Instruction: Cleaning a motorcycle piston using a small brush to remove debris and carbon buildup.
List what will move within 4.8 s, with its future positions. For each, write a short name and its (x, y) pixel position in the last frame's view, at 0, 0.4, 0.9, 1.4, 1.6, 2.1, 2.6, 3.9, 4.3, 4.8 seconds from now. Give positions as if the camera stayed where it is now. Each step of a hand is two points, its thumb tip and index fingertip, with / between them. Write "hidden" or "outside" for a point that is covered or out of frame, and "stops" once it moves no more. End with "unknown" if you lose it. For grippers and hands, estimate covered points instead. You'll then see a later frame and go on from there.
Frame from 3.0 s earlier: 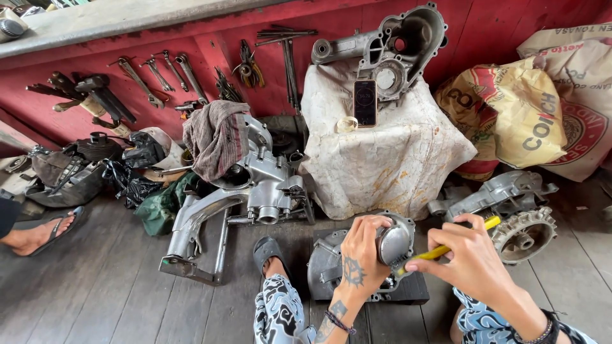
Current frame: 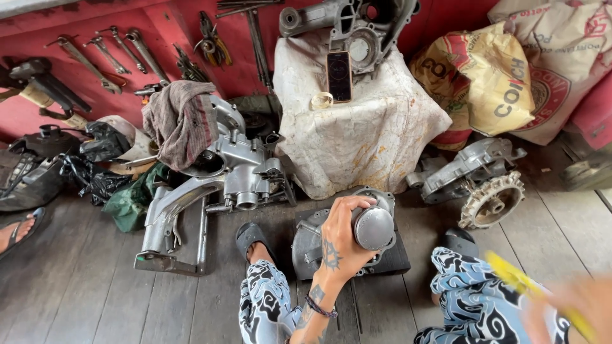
silver metal piston: (373, 228) (354, 210) (365, 215) (364, 213) (368, 214) (364, 217) (361, 218) (363, 222) (365, 225) (375, 228)
small yellow-handled brush: (535, 291) (407, 220) (406, 239) (422, 213) (412, 218) (418, 215) (413, 215) (416, 208) (413, 218) (418, 216)
left hand: (382, 234)/(367, 207) (368, 224)/(348, 191) (373, 222)/(362, 193) (376, 223)/(359, 191) (387, 219)/(363, 193) (378, 220)/(358, 195) (372, 209)/(350, 200) (366, 207)/(357, 206) (365, 212)/(363, 209) (378, 220)/(370, 217)
right hand: (557, 301)/(526, 302) (396, 221)/(392, 211) (392, 243)/(396, 243) (412, 223)/(413, 217) (404, 234)/(407, 230) (402, 230)/(412, 228) (393, 233)/(402, 227) (392, 222)/(403, 219) (394, 227)/(405, 222) (399, 226)/(405, 222)

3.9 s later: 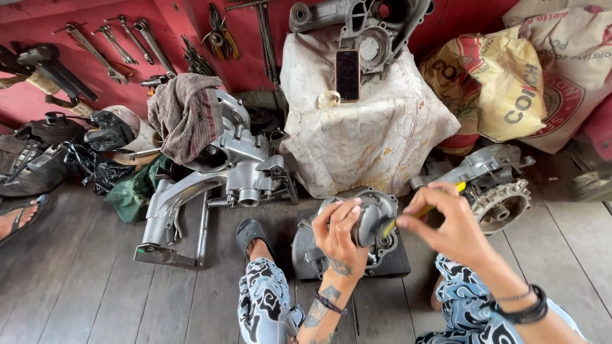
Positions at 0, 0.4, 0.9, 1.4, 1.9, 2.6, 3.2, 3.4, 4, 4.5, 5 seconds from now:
silver metal piston: (367, 225) (369, 228) (379, 230) (381, 234) (376, 229) (371, 224) (360, 222) (360, 221) (364, 224) (371, 221) (382, 227)
small yellow-handled brush: (421, 211) (417, 221) (423, 220) (419, 226) (424, 215) (424, 216) (430, 207) (431, 206) (438, 205) (429, 214) (430, 224)
left hand: (371, 209)/(362, 208) (370, 215)/(368, 212) (382, 222)/(374, 219) (388, 224)/(375, 222) (378, 218)/(375, 216) (368, 209)/(367, 208) (369, 204)/(353, 204) (370, 202)/(354, 204) (372, 204)/(360, 207) (385, 219)/(364, 204) (390, 231)/(383, 207)
right hand: (396, 225)/(407, 222) (398, 230)/(409, 225) (403, 229)/(410, 225) (402, 237)/(413, 233) (402, 234)/(413, 228) (400, 230)/(413, 225) (401, 228)/(414, 222) (406, 220)/(417, 216) (404, 221)/(418, 216) (403, 231)/(416, 227) (407, 239)/(422, 234)

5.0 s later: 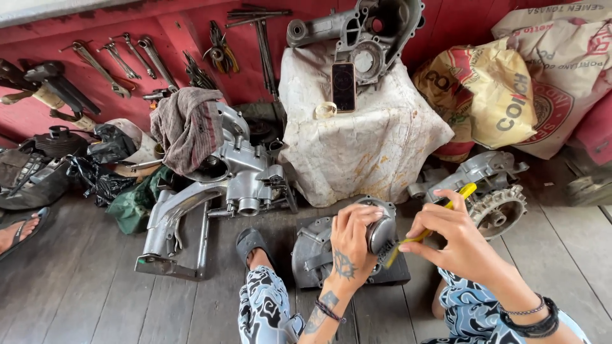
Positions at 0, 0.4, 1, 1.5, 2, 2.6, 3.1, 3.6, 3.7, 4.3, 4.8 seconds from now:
silver metal piston: (380, 233) (376, 234) (371, 227) (366, 228) (362, 225) (353, 218) (345, 232) (342, 202) (347, 203) (362, 209) (363, 210)
small yellow-handled brush: (427, 229) (434, 221) (419, 242) (422, 239) (416, 244) (419, 230) (436, 215) (427, 222) (428, 219) (419, 229) (428, 231)
left hand: (388, 237)/(380, 213) (381, 235)/(376, 212) (382, 231)/(365, 207) (383, 231)/(362, 207) (374, 232)/(356, 206) (377, 237)/(351, 198) (316, 215)/(362, 203) (321, 207)/(338, 200) (330, 210)/(345, 199) (347, 224)/(359, 205) (347, 225)/(358, 206)
right hand: (405, 244)/(419, 239) (409, 227)/(424, 221) (390, 241)/(403, 241) (389, 239)/(404, 240) (387, 240)/(403, 242) (394, 241)/(403, 235) (424, 224)/(421, 213) (415, 230)/(412, 214) (419, 226)/(416, 211) (408, 238)/(405, 228) (406, 239)/(405, 233)

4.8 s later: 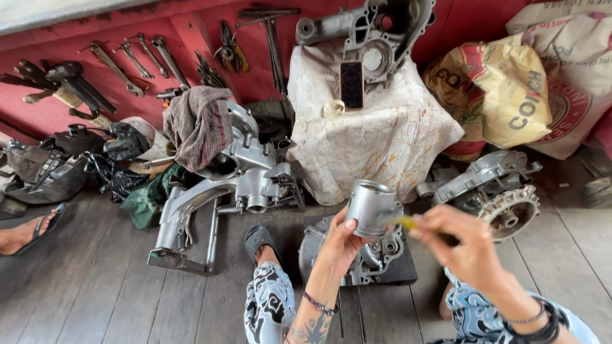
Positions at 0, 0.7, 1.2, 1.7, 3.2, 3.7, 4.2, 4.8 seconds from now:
silver metal piston: (370, 208) (363, 211) (367, 211) (360, 224) (367, 219) (369, 220) (370, 224) (377, 228)
small yellow-handled brush: (435, 230) (422, 247) (426, 222) (421, 253) (435, 222) (444, 217) (427, 233) (437, 224)
left hand: (353, 223)/(365, 204) (354, 223)/(371, 202) (346, 206)/(357, 197) (347, 225)/(371, 196) (365, 222)/(361, 188) (373, 233)/(365, 199) (373, 233)/(365, 200) (373, 233)/(378, 201)
right hand: (413, 238)/(412, 231) (404, 247)/(405, 246) (414, 231)/(415, 231) (406, 254)/(406, 250) (416, 246)/(416, 238) (418, 240)/(426, 236) (406, 251)/(416, 249) (416, 244)/(421, 237)

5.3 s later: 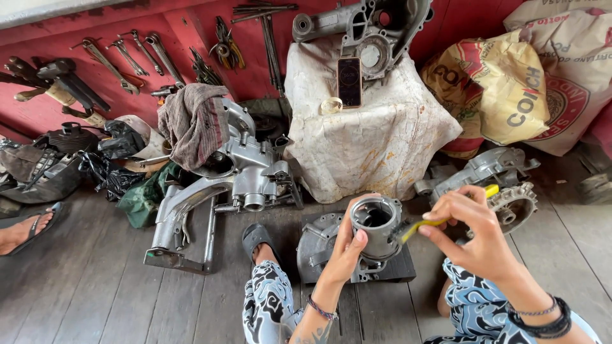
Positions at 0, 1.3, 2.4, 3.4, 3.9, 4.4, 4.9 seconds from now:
silver metal piston: (376, 227) (383, 223) (388, 228) (388, 237) (391, 234) stops
small yellow-handled brush: (447, 216) (459, 245) (467, 255) (471, 233) (471, 232) (459, 233) (461, 237)
left hand: (368, 233)/(376, 199) (382, 237)/(388, 204) (386, 230)/(396, 219) (400, 247)/(388, 209) stops
right hand: (425, 231)/(431, 225) (422, 230)/(434, 232) (421, 252)/(438, 249) (431, 226)/(438, 226) (430, 224)/(438, 228) (434, 234)/(431, 223) (430, 235)/(427, 231)

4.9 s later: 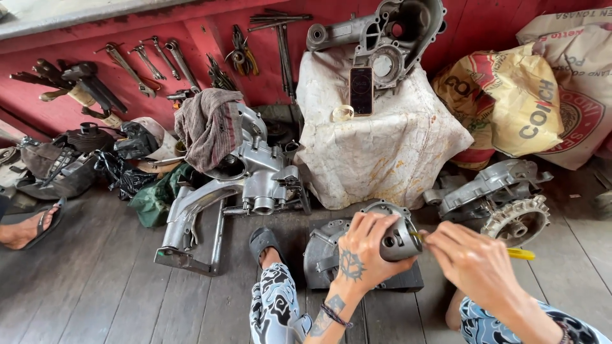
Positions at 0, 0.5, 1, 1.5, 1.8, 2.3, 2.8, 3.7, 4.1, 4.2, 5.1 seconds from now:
silver metal piston: (399, 239) (395, 239) (394, 246) (364, 260) (350, 286) (361, 339) outside outside outside outside outside
small yellow-handled brush: (469, 246) (476, 237) (472, 247) (428, 248) (446, 271) outside outside outside outside outside outside
left hand: (410, 254)/(399, 217) (409, 255)/(396, 216) (410, 266)/(400, 223) (378, 284)/(362, 236) (361, 314)/(350, 263) outside/(348, 304) outside outside outside outside outside
right hand: (437, 243)/(435, 239) (441, 240)/(436, 233) (441, 246)/(436, 237) (418, 253)/(431, 240) (462, 306)/(454, 289) outside outside outside outside outside outside

